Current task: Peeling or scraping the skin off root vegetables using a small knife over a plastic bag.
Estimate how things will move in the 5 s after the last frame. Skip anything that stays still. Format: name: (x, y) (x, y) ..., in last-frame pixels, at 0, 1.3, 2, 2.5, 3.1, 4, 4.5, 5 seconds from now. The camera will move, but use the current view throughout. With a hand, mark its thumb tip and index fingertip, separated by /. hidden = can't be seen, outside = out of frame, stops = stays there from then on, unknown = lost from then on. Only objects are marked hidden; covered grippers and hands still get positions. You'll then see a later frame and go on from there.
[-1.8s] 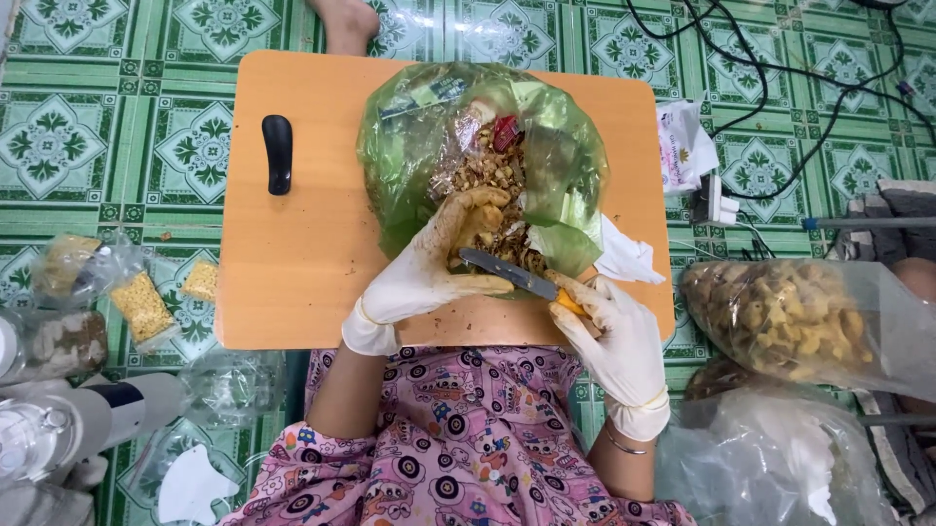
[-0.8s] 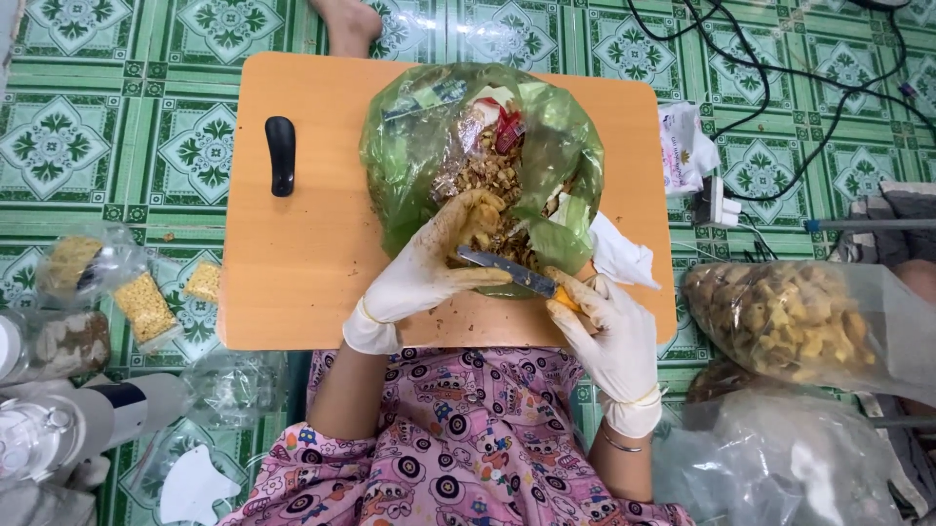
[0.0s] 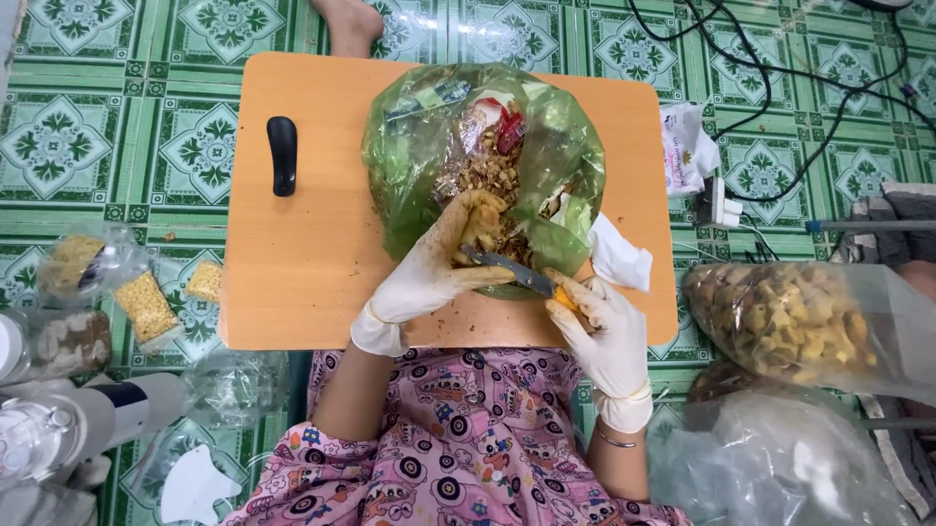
knobby piece of ginger root: (480, 228) (485, 221) (481, 219) (482, 223) (477, 219) (486, 213) (486, 208) (471, 206)
left hand: (506, 274)/(508, 196) (512, 260)/(488, 185) (518, 258)/(485, 178) (517, 264)/(488, 189) (515, 252)/(482, 181) (526, 246)/(489, 176) (498, 242)/(492, 179) (495, 225)/(482, 174)

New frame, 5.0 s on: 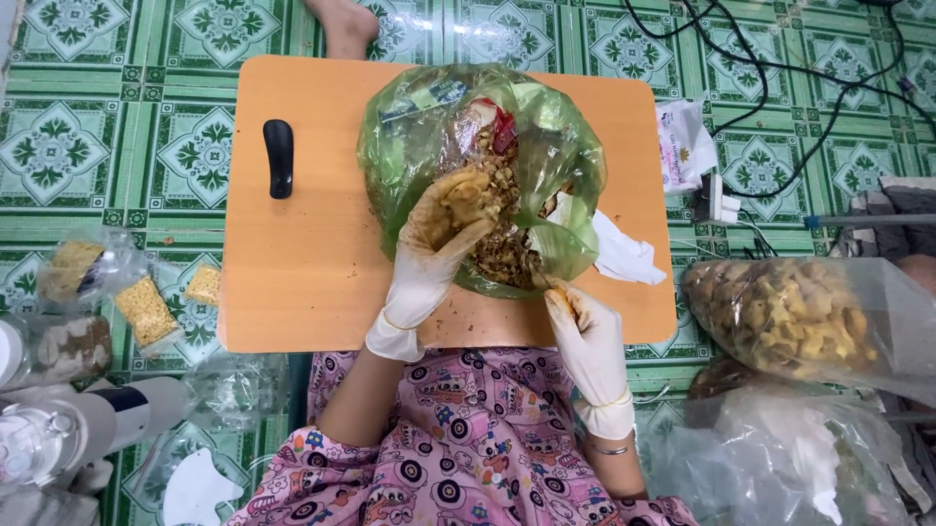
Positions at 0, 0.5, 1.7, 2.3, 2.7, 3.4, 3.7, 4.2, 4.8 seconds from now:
small knife with orange handle: (538, 270) (532, 276) (527, 278) (522, 286) (520, 287) (518, 289) (518, 287) (543, 271) (539, 265)
knobby piece of ginger root: (462, 205) (456, 212) (460, 213) (456, 213) (454, 220) (445, 225) (447, 231) (459, 211) (451, 207)
left hand: (487, 223)/(473, 172) (486, 231)/(468, 183) (490, 231)/(475, 187) (483, 235)/(464, 182) (485, 234)/(470, 194) (491, 243)/(478, 199) (486, 239)/(473, 200) (455, 202)/(464, 169) (465, 213)/(460, 178)
right hand: (555, 303)/(546, 289) (548, 303)/(536, 295) (543, 299)/(539, 341) (536, 300)/(544, 360) (537, 295)/(539, 353) (531, 300)/(540, 359) (538, 297)/(536, 357) (564, 298)/(545, 308) (560, 290)/(554, 285)

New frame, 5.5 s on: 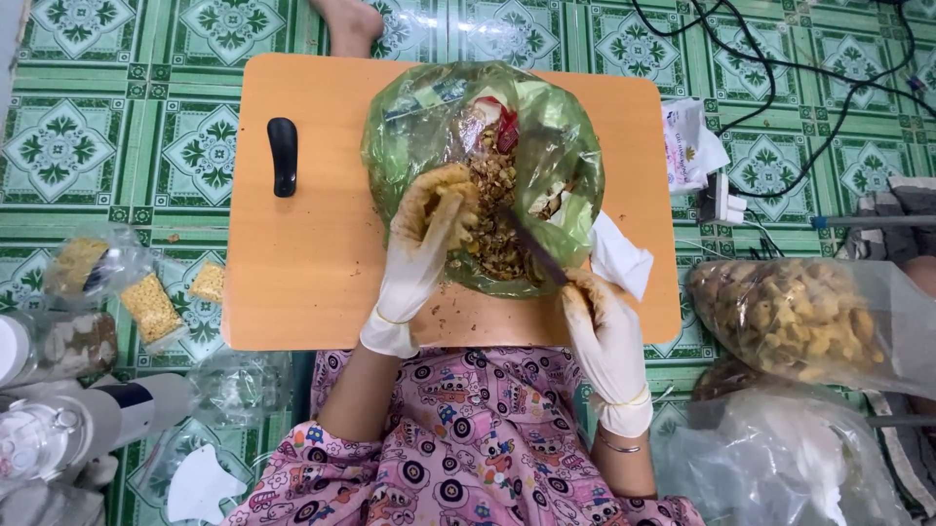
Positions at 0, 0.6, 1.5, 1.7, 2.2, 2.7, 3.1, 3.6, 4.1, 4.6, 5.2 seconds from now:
small knife with orange handle: (547, 264) (538, 269) (534, 273) (534, 271) (534, 272) (533, 269) (564, 264) (532, 260) (514, 266) (499, 261) (510, 261)
knobby piece of ginger root: (458, 207) (468, 229) (470, 235) (471, 234) (470, 234) (466, 233) (474, 236) (487, 240) (480, 229) (481, 236) (481, 239)
left hand: (450, 199)/(463, 175) (432, 201)/(489, 185) (498, 271)/(477, 190) (492, 271)/(479, 190) (499, 284)/(479, 197) (488, 282)/(497, 213) (502, 273)/(490, 200) (479, 230)/(507, 186) (474, 256)/(477, 178) (491, 282)/(502, 217) (518, 270)/(500, 207)
right hand: (568, 293)/(564, 276) (545, 294)/(548, 258) (550, 292)/(559, 261) (552, 291)/(562, 258) (554, 296)/(563, 262) (554, 296)/(563, 266) (577, 289)/(568, 275) (554, 291)/(541, 287) (534, 304)/(526, 283) (525, 297)/(516, 286) (538, 285)/(539, 271)

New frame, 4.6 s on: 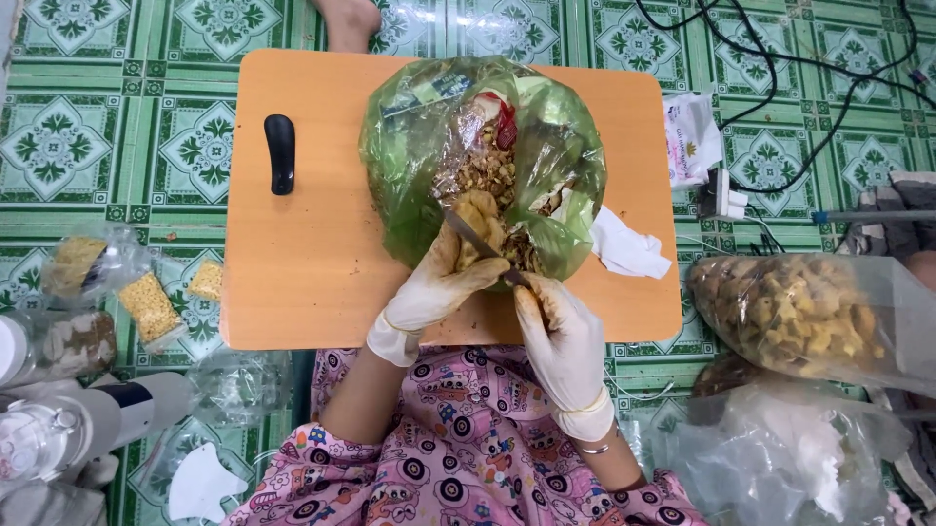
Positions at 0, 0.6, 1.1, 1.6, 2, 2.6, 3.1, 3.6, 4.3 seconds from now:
small knife with orange handle: (496, 259) (507, 258) (505, 268) (506, 267) (514, 252) (531, 247) (505, 248) (504, 250) (497, 261)
knobby piece of ginger root: (478, 234) (478, 237) (481, 241) (484, 239) (489, 238) (477, 232) (488, 243) (489, 244) (494, 250)
left hand: (489, 279)/(499, 214) (515, 268)/(496, 204) (514, 273)/(512, 212) (513, 282)/(517, 268) (516, 267)/(518, 221) (500, 258)/(505, 208) (505, 280)/(515, 203) (513, 274)/(519, 214) (501, 291)/(514, 246)
right hand: (522, 295)/(514, 283) (536, 282)/(536, 269) (528, 295)/(522, 286) (525, 290)/(523, 278) (538, 277)/(541, 263) (546, 279)/(527, 275) (527, 291)/(509, 287) (520, 294)/(502, 295) (521, 301)/(508, 296)

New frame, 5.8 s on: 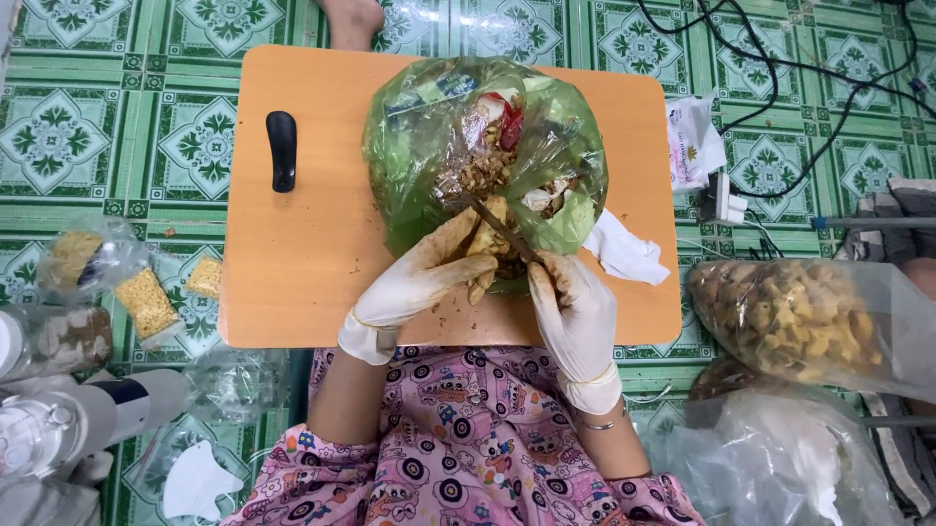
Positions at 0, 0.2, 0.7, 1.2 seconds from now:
knobby piece of ginger root: (487, 245) (485, 243) (478, 231) (473, 222)
left hand: (484, 265)/(509, 227) (488, 271)/(506, 207) (486, 258)/(481, 189) (500, 260)/(475, 184)

